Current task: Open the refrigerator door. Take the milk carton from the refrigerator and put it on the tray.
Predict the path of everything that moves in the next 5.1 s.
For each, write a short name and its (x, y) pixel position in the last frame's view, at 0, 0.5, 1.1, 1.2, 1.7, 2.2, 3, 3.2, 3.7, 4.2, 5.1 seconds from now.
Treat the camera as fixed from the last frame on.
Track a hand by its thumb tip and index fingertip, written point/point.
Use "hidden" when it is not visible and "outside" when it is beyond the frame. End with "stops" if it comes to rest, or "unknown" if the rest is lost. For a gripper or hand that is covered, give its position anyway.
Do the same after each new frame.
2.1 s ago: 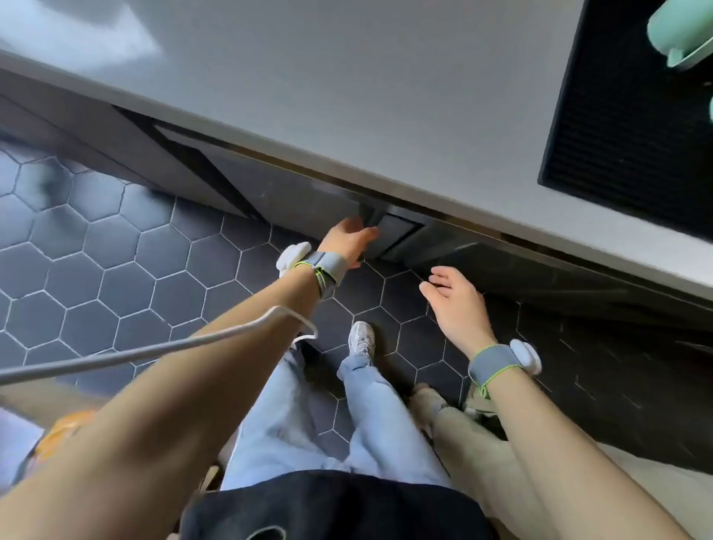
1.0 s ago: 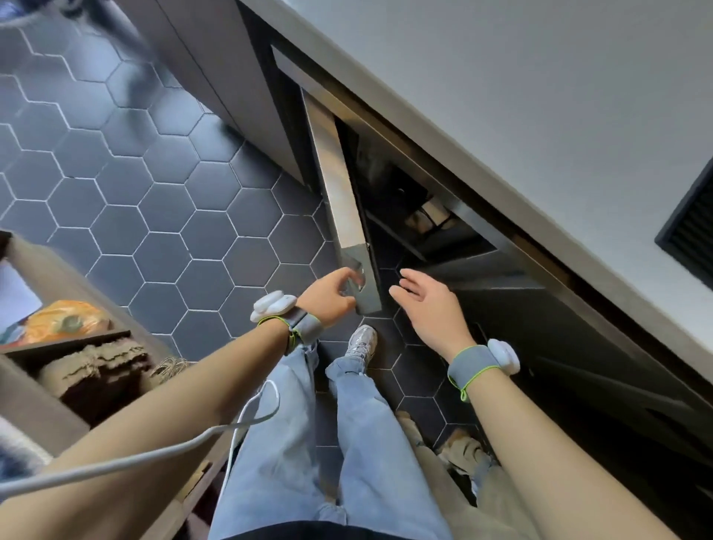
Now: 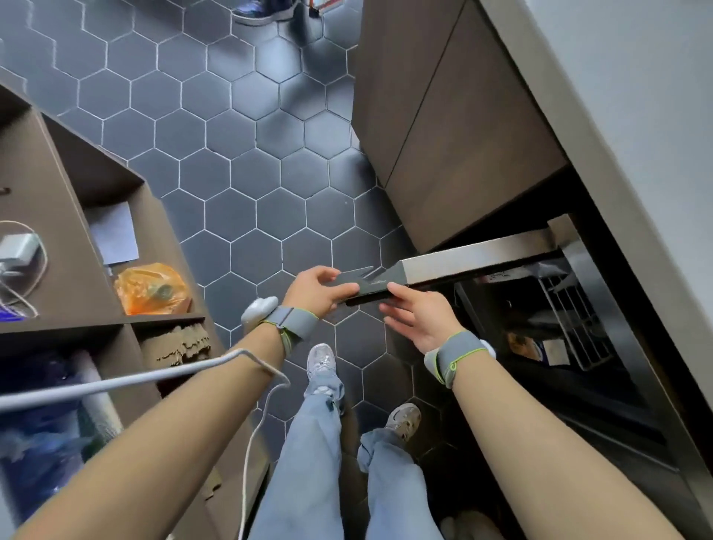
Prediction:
stainless steel refrigerator door: (446, 271) (442, 227) (449, 218) (450, 221) (415, 227) stops
white milk carton with red base: hidden hidden hidden hidden hidden (505, 274) (505, 274) (505, 274) (513, 271) (511, 279) (503, 303)
left hand: (357, 288)/(343, 277) (342, 190)/(338, 187) (350, 179)/(348, 175) (353, 178)/(350, 175) (436, 230)/(425, 236) (501, 317)/(492, 314) (499, 300)/(496, 291) (504, 292)/(500, 273) (512, 287)/(502, 260) (505, 294)/(504, 265) (489, 302)/(502, 287)
right hand: (386, 289)/(388, 290) (380, 192)/(382, 199) (386, 179)/(389, 189) (394, 181)/(393, 193) (455, 235)/(442, 246) (522, 317)/(512, 317) (508, 307)/(507, 303) (507, 297)/(506, 293) (509, 282)/(519, 275) (496, 283)/(516, 283) (484, 309)/(511, 299)

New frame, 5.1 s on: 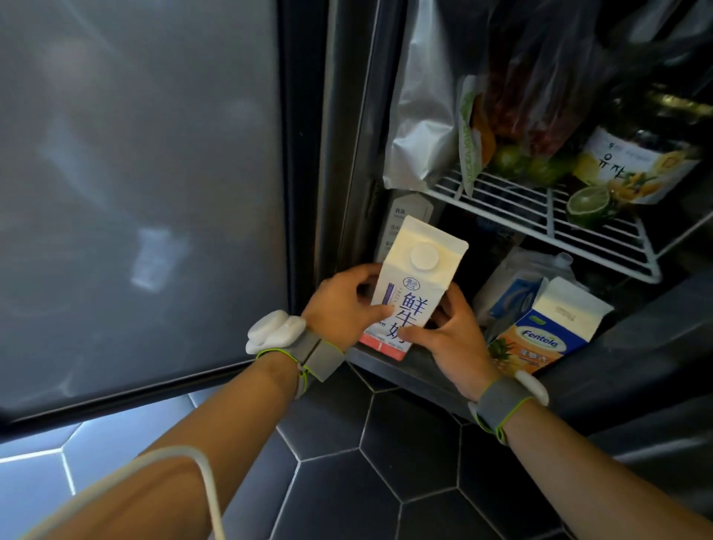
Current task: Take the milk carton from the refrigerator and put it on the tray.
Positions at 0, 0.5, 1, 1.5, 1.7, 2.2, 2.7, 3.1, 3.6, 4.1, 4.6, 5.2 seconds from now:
white milk carton with red base: (412, 292) (441, 215) hidden hidden hidden hidden hidden hidden outside outside outside outside
left hand: (390, 308)/(388, 268) (376, 257)/(378, 176) unknown
right hand: (397, 336)/(420, 284) (426, 353)/(443, 234) unknown

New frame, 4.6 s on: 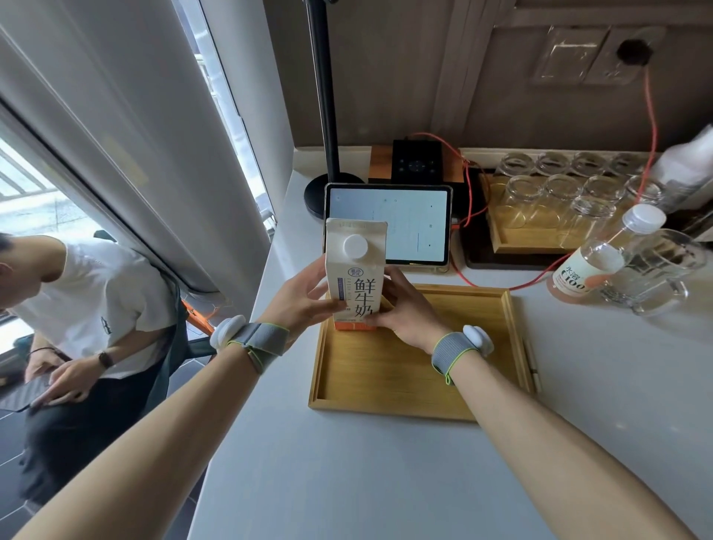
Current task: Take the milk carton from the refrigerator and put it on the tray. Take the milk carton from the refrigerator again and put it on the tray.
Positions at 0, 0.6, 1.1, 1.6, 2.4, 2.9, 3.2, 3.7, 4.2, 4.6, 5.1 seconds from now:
left hand: (348, 311)/(343, 264) (341, 303)/(343, 271) (344, 343)/(346, 344) outside outside outside outside outside outside outside outside
right hand: (364, 322)/(371, 275) (360, 318)/(376, 266) (400, 356)/(398, 351) outside outside outside outside outside outside outside outside

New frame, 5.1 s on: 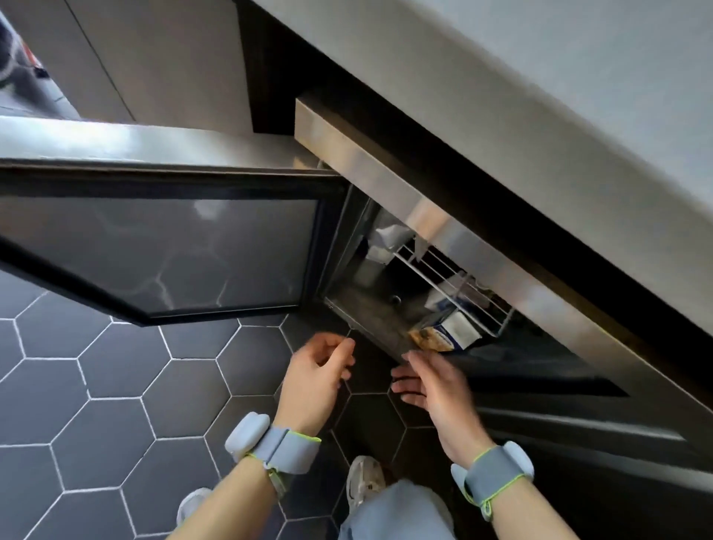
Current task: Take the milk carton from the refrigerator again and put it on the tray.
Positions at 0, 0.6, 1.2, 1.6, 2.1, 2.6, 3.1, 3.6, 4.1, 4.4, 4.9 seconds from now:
white milk carton with red base: (373, 265) (373, 265) (373, 265) (373, 265) (384, 257) (385, 259) (373, 292) (371, 297) (366, 315) (364, 329) (341, 370)
left hand: (350, 342)/(355, 348) (373, 296)/(375, 299) (374, 280)/(372, 272) (371, 285)/(364, 265) (366, 284)/(361, 264) (369, 284)/(363, 263) (370, 282)/(368, 258) (366, 287)/(369, 269) (365, 301)/(369, 275) (358, 316)/(365, 283) (333, 360)/(338, 301)
right hand: (410, 356)/(400, 356) (390, 309)/(383, 308) (384, 294)/(381, 294) (379, 267)/(399, 257) (370, 249)/(401, 235) (368, 254)/(404, 240) (361, 279)/(391, 273) (357, 296)/(383, 272) (357, 314)/(385, 287) (354, 333)/(376, 305) (336, 386)/(360, 335)

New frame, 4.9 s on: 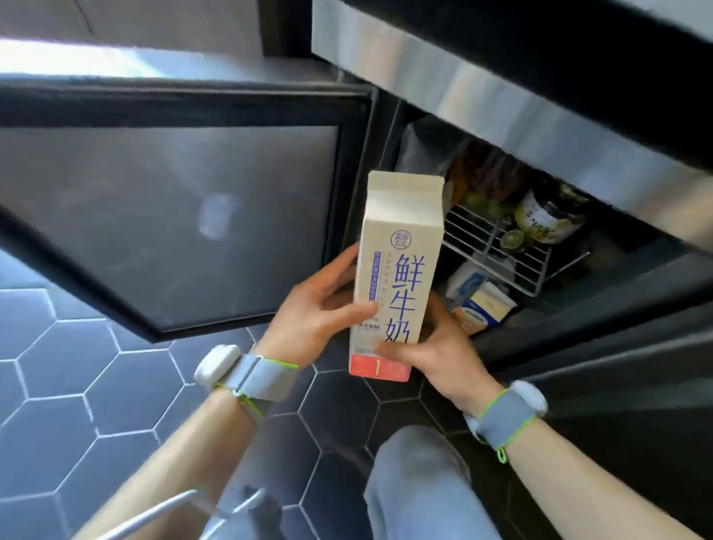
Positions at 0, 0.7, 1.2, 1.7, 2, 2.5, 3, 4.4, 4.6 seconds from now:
white milk carton with red base: (396, 278) hidden hidden hidden hidden hidden outside outside outside

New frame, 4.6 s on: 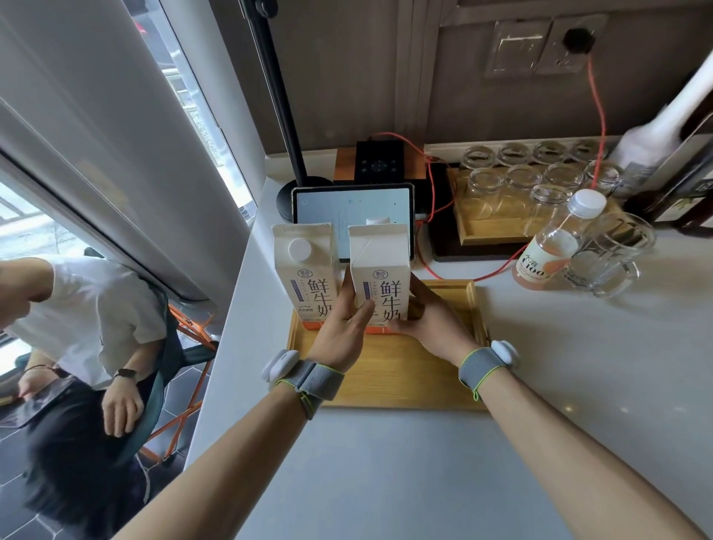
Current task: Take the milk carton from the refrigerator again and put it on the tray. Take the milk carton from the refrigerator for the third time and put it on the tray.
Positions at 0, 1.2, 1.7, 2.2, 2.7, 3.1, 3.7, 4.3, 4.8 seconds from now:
left hand: (372, 301)/(364, 273) outside outside outside outside outside outside outside outside
right hand: (387, 325)/(399, 270) outside outside outside outside outside outside outside outside

